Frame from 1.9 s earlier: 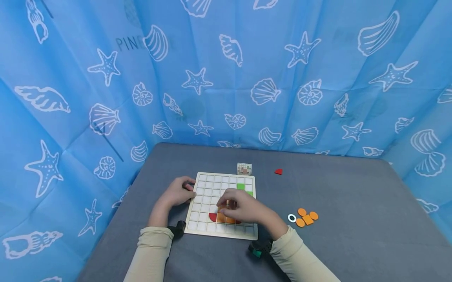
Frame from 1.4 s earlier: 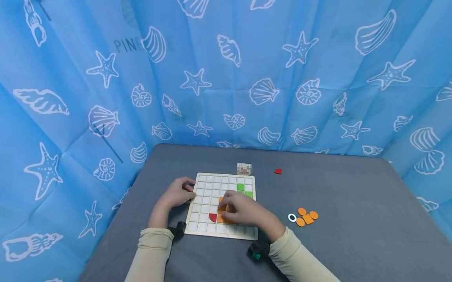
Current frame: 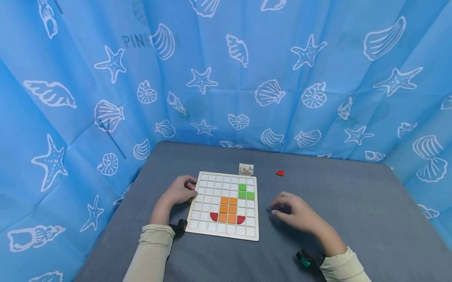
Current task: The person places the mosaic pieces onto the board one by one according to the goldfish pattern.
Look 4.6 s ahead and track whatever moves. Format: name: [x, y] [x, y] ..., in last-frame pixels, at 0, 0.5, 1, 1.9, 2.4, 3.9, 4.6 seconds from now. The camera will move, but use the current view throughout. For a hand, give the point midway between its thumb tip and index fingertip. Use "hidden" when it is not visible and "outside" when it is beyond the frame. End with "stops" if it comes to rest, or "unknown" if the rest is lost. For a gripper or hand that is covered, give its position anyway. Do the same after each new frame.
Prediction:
white and black eye disc: [294, 220] [294, 220] [293, 220] [272, 211] [235, 204] [215, 208] [215, 208]
right hand: [275, 210] [297, 220] [294, 222] [274, 212] [238, 207] [220, 209] [259, 202]

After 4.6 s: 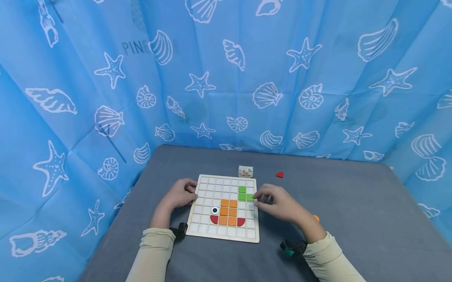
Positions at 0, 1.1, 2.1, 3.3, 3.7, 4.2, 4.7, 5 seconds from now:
orange square tile: [309, 223] [309, 223] [309, 223] [307, 222] [295, 216] [262, 206] [231, 205] [220, 203]
right hand: [259, 203] [313, 220] [312, 224] [310, 223] [300, 219] [267, 209] [236, 207] [225, 205]

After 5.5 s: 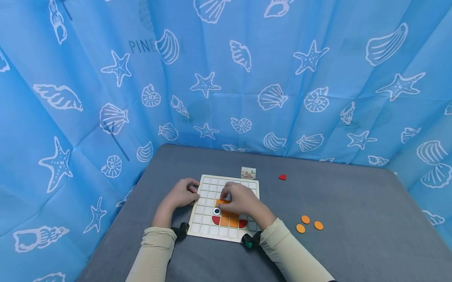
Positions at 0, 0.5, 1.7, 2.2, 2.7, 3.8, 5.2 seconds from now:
red quarter-circle tile: [282, 177] [282, 177] [282, 177] [282, 177] [281, 178] [242, 180] [219, 196]
right hand: [223, 205] [223, 205] [258, 179] [284, 175] [287, 181] [246, 182] [223, 197]

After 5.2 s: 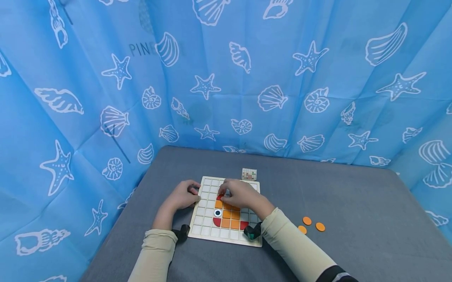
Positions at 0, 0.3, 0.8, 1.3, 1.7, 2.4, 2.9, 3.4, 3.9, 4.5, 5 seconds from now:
orange disc: [320, 226] [320, 226] [320, 226] [320, 226] [320, 226] [320, 226] [320, 227] [319, 226] [292, 212] [243, 207] [213, 216]
right hand: [224, 199] [224, 199] [227, 197] [250, 197] [285, 202] [319, 222] [319, 227] [319, 228] [294, 213] [246, 210] [216, 217]

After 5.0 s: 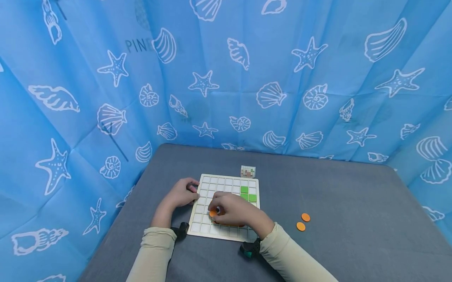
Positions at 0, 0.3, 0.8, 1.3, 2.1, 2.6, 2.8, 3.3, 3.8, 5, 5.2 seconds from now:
orange disc: [306, 217] [306, 217] [306, 217] [306, 217] [306, 217] [306, 217] [306, 217] [307, 218] [304, 219] [255, 204] [239, 204]
right hand: [215, 215] [209, 218] [208, 221] [211, 220] [274, 204] [302, 214] [306, 214] [308, 220] [307, 222] [259, 206] [243, 207]

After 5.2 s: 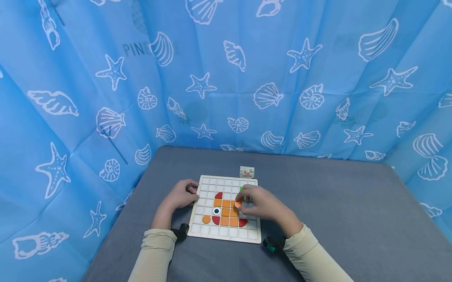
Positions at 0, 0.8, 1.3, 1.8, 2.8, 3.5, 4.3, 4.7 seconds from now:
orange disc: [238, 204] [202, 208] stops
orange disc: [300, 225] [300, 225] [300, 225] [300, 225] [300, 225] [301, 225] [280, 208] [254, 197]
right hand: [242, 207] [205, 209] [205, 210] [206, 210] [294, 216] [303, 228] [283, 209] [258, 199]

